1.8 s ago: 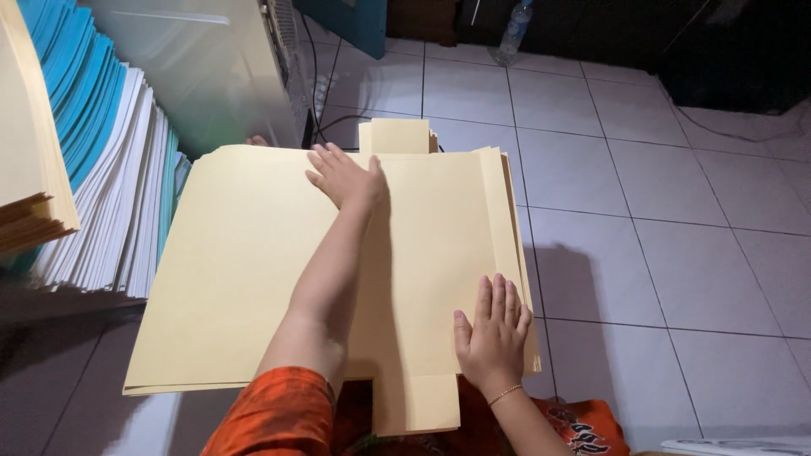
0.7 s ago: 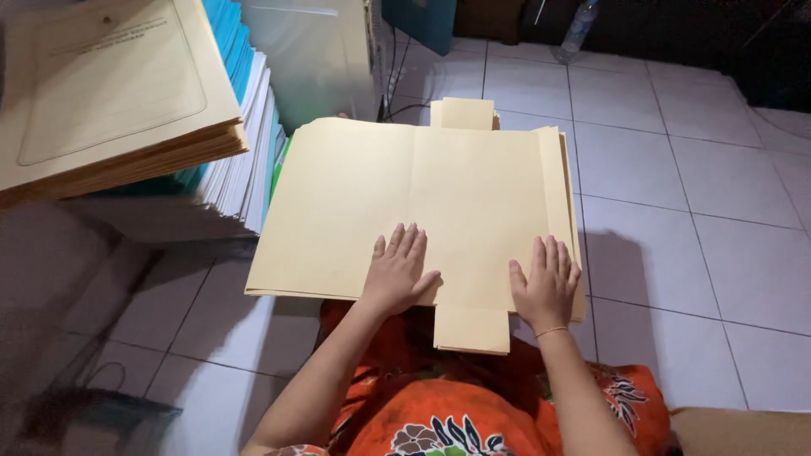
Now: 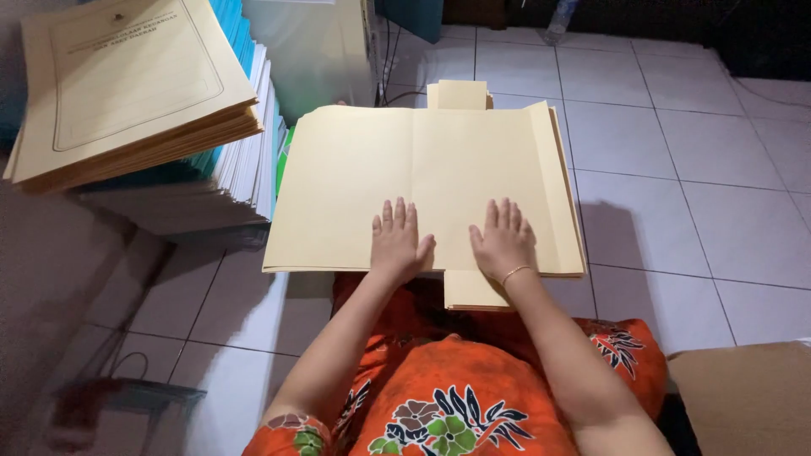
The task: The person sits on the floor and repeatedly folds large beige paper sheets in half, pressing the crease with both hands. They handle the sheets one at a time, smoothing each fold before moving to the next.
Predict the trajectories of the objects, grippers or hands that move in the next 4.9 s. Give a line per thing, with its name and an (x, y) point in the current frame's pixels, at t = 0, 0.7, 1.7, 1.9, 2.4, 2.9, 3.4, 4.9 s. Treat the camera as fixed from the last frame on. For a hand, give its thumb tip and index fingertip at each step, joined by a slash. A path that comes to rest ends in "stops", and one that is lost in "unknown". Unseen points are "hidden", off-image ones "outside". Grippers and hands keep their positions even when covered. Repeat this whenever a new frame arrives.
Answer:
beige paper folder with printed cover: (129, 73) (129, 73) (129, 73) (129, 73) (129, 73) (129, 73) (129, 73) (457, 213)
left hand: (433, 238)/(413, 207) (326, 227)/(291, 215) (415, 236)/(395, 209) (437, 260)/(437, 229) (338, 220)/(303, 207) (435, 234)/(424, 205) (233, 148)/(170, 97) (445, 300)/(443, 281)
right hand: (470, 228)/(491, 205) (530, 238)/(559, 223) (454, 238)/(470, 215) (445, 253)/(440, 226) (530, 234)/(559, 219) (437, 235)/(439, 210) (334, 180)/(319, 132) (521, 306)/(512, 301)

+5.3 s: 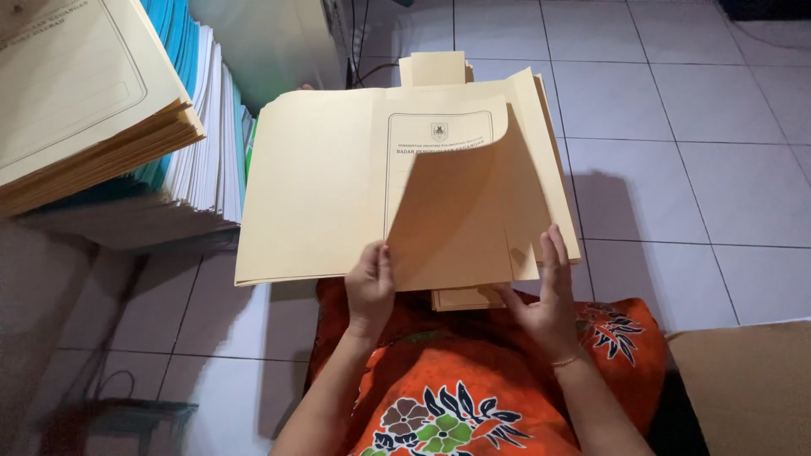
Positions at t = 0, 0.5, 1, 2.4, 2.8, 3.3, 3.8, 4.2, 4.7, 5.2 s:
beige paper folder with printed cover: (444, 196) (377, 188) (379, 185) (391, 178) (395, 181) (397, 194) (391, 185) stops
left hand: (383, 252)/(394, 247) (294, 266)/(300, 274) (309, 280)/(303, 285) (384, 245)/(372, 240) (436, 162)/(399, 136) (444, 182)/(400, 152) stops
right hand: (495, 282)/(543, 235) (488, 279)/(498, 249) (523, 242)/(511, 208) (524, 224)/(553, 202) (532, 231)/(557, 206) (506, 117)/(537, 102) (516, 200)/(548, 180) (507, 169)/(537, 149) (497, 151)/(523, 129) (511, 202)/(537, 172)

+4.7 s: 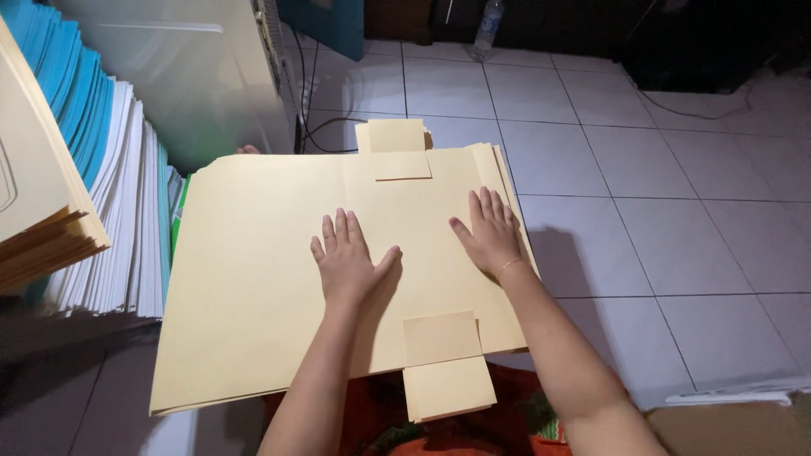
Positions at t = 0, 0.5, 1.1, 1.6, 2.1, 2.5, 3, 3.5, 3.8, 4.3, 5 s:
left hand: (399, 249)/(352, 216) (400, 249)/(352, 217) (398, 249)/(352, 216) (362, 238)/(347, 213) (365, 239)/(349, 214) (367, 239)/(349, 213) (366, 237)/(349, 211) (370, 241)/(350, 213) stops
right hand: (451, 218)/(473, 194) (467, 269)/(489, 236) (447, 224)/(468, 195) (436, 359)/(454, 295) (450, 337)/(484, 293) (386, 373)/(388, 325) (393, 374)/(400, 325) (460, 319)/(484, 286) (456, 217)/(483, 198) (460, 217)/(491, 199) (458, 187)/(467, 167)

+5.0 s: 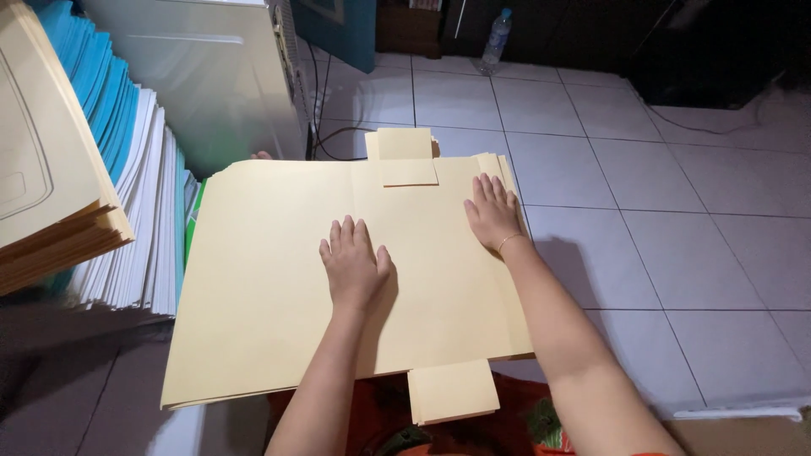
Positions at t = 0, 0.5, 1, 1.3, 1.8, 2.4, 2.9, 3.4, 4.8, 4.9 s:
right hand: (465, 198)/(475, 179) (484, 280)/(490, 250) (471, 233)/(481, 211) (457, 185)/(468, 168) (474, 311)/(490, 281) (482, 333)/(506, 302) (445, 343)/(461, 305) (410, 367)/(412, 323) (486, 318)/(496, 284) (485, 312)/(496, 279)

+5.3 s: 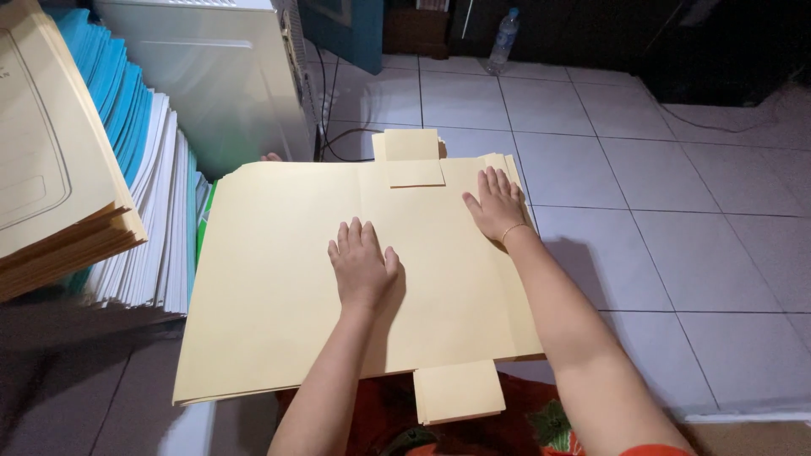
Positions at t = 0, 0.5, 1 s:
right hand: (464, 191)/(481, 174) (483, 268)/(497, 241) (476, 252)/(492, 226)

